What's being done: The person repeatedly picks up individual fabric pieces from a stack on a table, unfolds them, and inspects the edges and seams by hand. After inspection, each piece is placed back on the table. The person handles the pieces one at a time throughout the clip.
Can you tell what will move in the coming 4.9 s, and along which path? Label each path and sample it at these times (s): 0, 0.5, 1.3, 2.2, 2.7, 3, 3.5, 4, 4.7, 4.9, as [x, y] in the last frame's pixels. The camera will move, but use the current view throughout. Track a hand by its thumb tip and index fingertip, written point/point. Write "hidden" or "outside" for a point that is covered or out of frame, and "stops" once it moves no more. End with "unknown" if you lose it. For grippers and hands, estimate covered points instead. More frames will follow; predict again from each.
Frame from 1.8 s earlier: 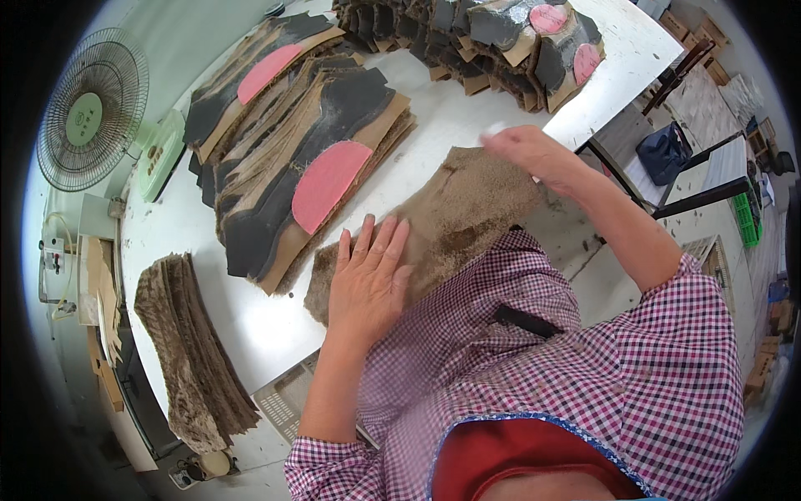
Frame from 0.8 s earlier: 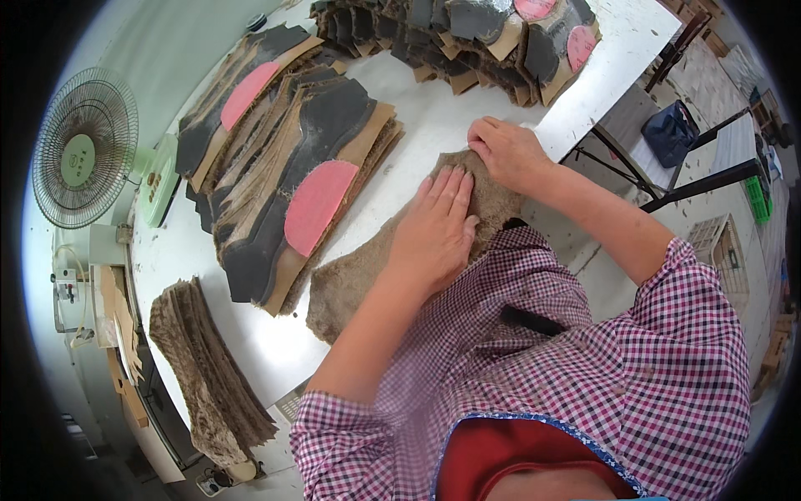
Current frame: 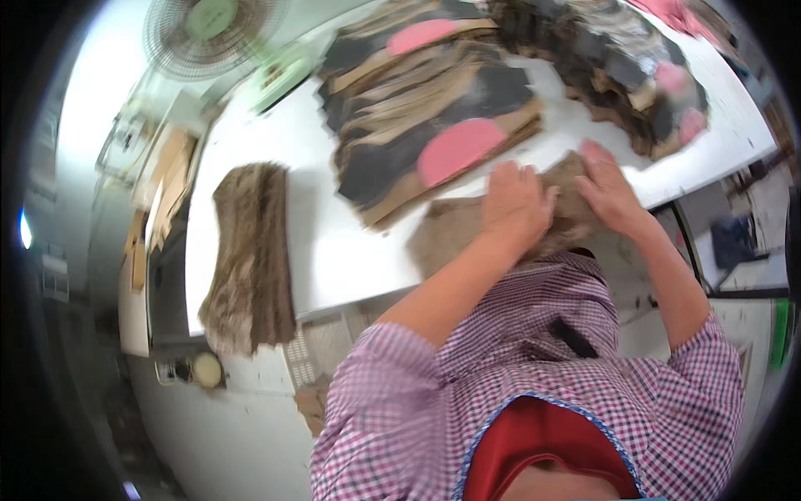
brown fur-lined boot panel: [501, 225] [225, 253] [240, 262] stops
brown fur lining with gray backing: hidden hidden hidden [564, 194] [462, 211] [491, 170] [526, 230] [523, 233] [511, 211] [514, 213]
tan boot upper with black and pink backing: [448, 138] [448, 138] [459, 137] [455, 137] [452, 175] [450, 203] [450, 251] [458, 257] [465, 251] [467, 256]
left hand: [550, 191]/[529, 178] [202, 223]/[200, 242] [396, 172]/[383, 163] [459, 176]/[461, 157] [424, 206]/[461, 175] [481, 250]/[481, 213] [435, 290]/[455, 242] [445, 287]/[465, 245] [467, 299]/[479, 257] [474, 307]/[485, 259]
right hand: [580, 182]/[587, 147] [600, 161]/[589, 152] [447, 130]/[454, 155] [585, 202]/[566, 184] [516, 268]/[524, 186] [527, 240]/[521, 205] [524, 211]/[512, 215] [539, 212]/[548, 186] [537, 256]/[536, 247] [539, 255]/[540, 249]

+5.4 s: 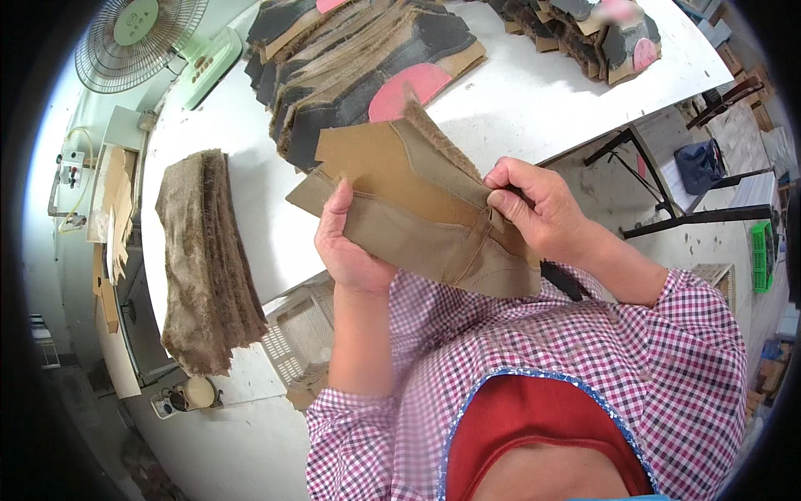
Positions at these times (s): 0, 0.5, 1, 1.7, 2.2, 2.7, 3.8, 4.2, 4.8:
brown fur lining with gray backing: [461, 160] [498, 204] [466, 175] [453, 188] [452, 171] [440, 164] [509, 200] [531, 212] [494, 162]
tan boot upper with black and pink backing: [425, 213] [432, 238] [449, 240] [414, 236] [417, 229] [417, 228] [423, 156] [441, 183] [421, 206]
left hand: [333, 188]/[355, 155] [353, 235]/[378, 184] [362, 230]/[384, 184] [332, 238]/[354, 186] [361, 239]/[378, 189] [377, 241]/[399, 193] [444, 281]/[444, 223] [478, 272]/[478, 238] [438, 298]/[436, 226]
right hand: [493, 198]/[493, 196] [465, 115]/[415, 136] [430, 159]/[428, 165] [478, 239]/[481, 213] [479, 221]/[489, 202] [475, 217]/[482, 202] [515, 100]/[507, 104] [490, 107]/[462, 120] [500, 127]/[497, 127]

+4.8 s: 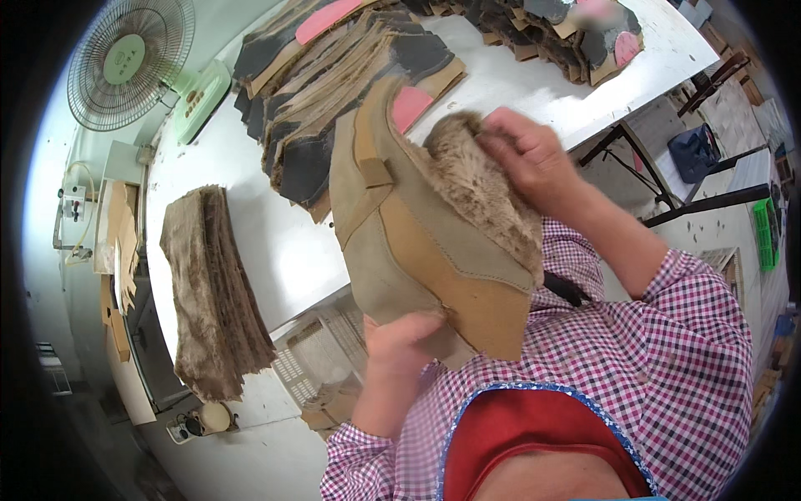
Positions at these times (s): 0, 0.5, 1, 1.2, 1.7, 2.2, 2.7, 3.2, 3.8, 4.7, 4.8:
brown fur lining with gray backing: [476, 182] [470, 181] [452, 170] [456, 173] [440, 173] [444, 175] hidden hidden [476, 64] [484, 163] [484, 163]
tan boot upper with black and pink backing: [407, 232] [382, 209] [370, 187] [379, 187] [370, 197] [379, 195] [397, 173] [431, 176] [469, 150] hidden hidden
left hand: [429, 320]/[423, 250] [422, 284]/[407, 224] [428, 288]/[418, 231] [438, 277]/[419, 222] [442, 248]/[406, 212] [461, 258]/[428, 224] [487, 264]/[465, 236] [509, 270]/[492, 245] [396, 232]/[375, 190] [446, 240]/[442, 218] [447, 240]/[443, 218]
right hand: [480, 146]/[478, 145] [490, 134]/[485, 121] [500, 241]/[503, 217] [503, 245]/[507, 232] [482, 225]/[488, 207] [477, 231]/[479, 213] [491, 225]/[490, 213] [493, 144]/[483, 133] [548, 27]/[523, 53] [429, 192]/[393, 166] [426, 189]/[393, 166]

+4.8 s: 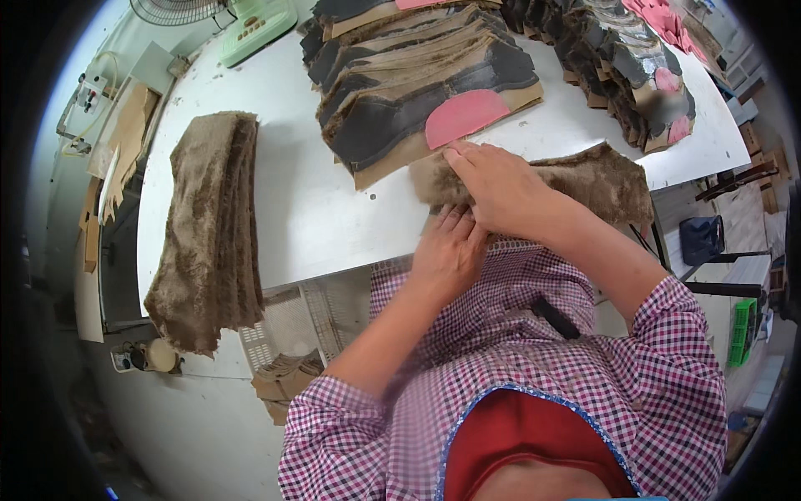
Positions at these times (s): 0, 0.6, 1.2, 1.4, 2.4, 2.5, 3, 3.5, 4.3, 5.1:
brown fur lining with gray backing: [541, 188] [541, 190] [542, 195] [539, 197] [547, 202] [545, 201] [531, 198] [536, 199] [545, 201] [521, 192]
left hand: [480, 248]/[483, 226] [488, 240]/[493, 224] [443, 200]/[465, 179] [470, 143]/[481, 140] [474, 183]/[494, 163] [461, 189]/[493, 176] [496, 201]/[519, 167] [502, 215]/[534, 189] [527, 215]/[545, 185] [590, 199]/[594, 176]
right hand: [481, 193]/[456, 161] [495, 202]/[460, 176] [488, 220]/[460, 185] [478, 224]/[459, 192] [635, 186]/[626, 199] [628, 193]/[626, 201] [602, 175]/[596, 182] [610, 177]/[613, 184] [607, 168]/[610, 167] [592, 171]/[584, 160]

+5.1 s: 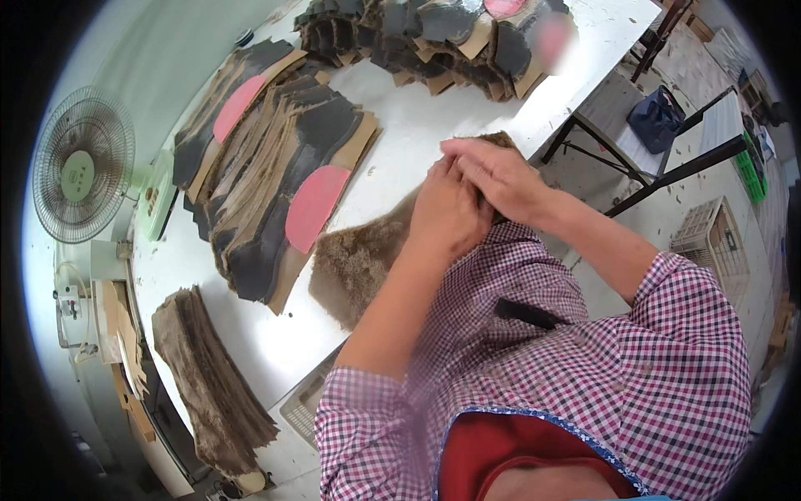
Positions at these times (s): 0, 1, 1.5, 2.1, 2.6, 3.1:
brown fur lining with gray backing: [407, 235] [425, 222] [414, 224] [187, 375] [192, 391] [192, 391]
left hand: [483, 193]/[478, 163] [392, 305]/[343, 255] [413, 228]/[389, 197] [165, 376]/[172, 384] [218, 288]/[205, 273] [333, 254]/[328, 245]
right hand: [465, 168]/[454, 158] [414, 281]/[392, 235] [485, 163]/[476, 128] [505, 155]/[496, 122] [369, 211]/[361, 189] [297, 219]/[313, 223]

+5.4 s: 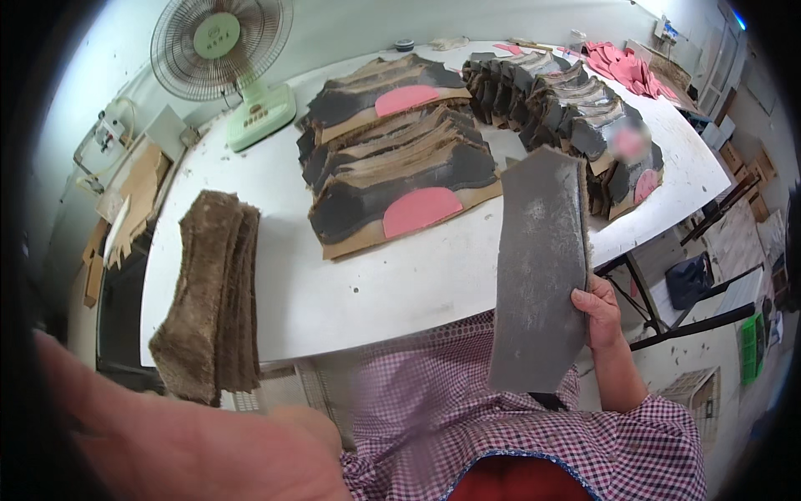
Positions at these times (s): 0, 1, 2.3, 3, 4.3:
brown fur lining with gray backing: [541, 269] [513, 233] [468, 228] [479, 236] [480, 243]
tan boot upper with black and pink backing: [411, 200] [411, 255] [417, 287] [427, 289] [445, 296]
right hand: [574, 294]/[559, 286] [530, 254]/[516, 259] [498, 304]/[498, 284] [510, 305]/[507, 297] [512, 297]/[511, 293]

